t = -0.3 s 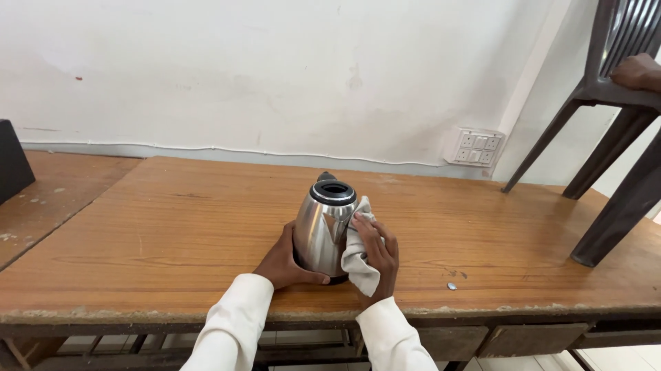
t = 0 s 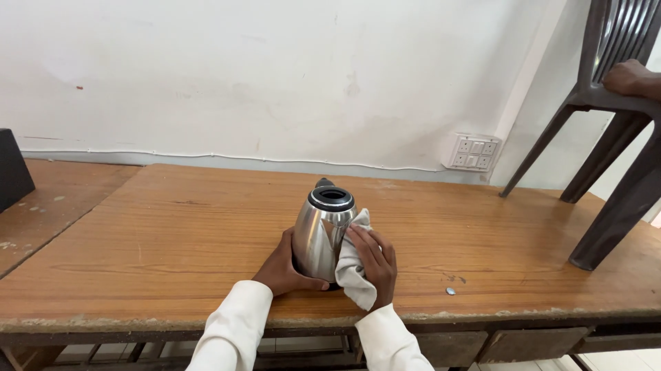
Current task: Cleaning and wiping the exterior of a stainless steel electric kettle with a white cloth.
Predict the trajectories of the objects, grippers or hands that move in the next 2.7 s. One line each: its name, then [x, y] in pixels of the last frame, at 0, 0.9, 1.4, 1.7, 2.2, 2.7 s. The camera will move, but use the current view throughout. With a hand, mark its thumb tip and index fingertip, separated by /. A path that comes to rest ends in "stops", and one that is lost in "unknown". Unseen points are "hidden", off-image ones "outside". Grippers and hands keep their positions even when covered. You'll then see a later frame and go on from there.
white cloth: [354, 262] [360, 261] [360, 260] [358, 261] [370, 256] [373, 264]
right hand: [348, 250]/[350, 230] [351, 249]/[356, 229] [349, 251]/[354, 225] [346, 252]/[355, 225] [361, 240]/[365, 221] [369, 251]/[367, 248]

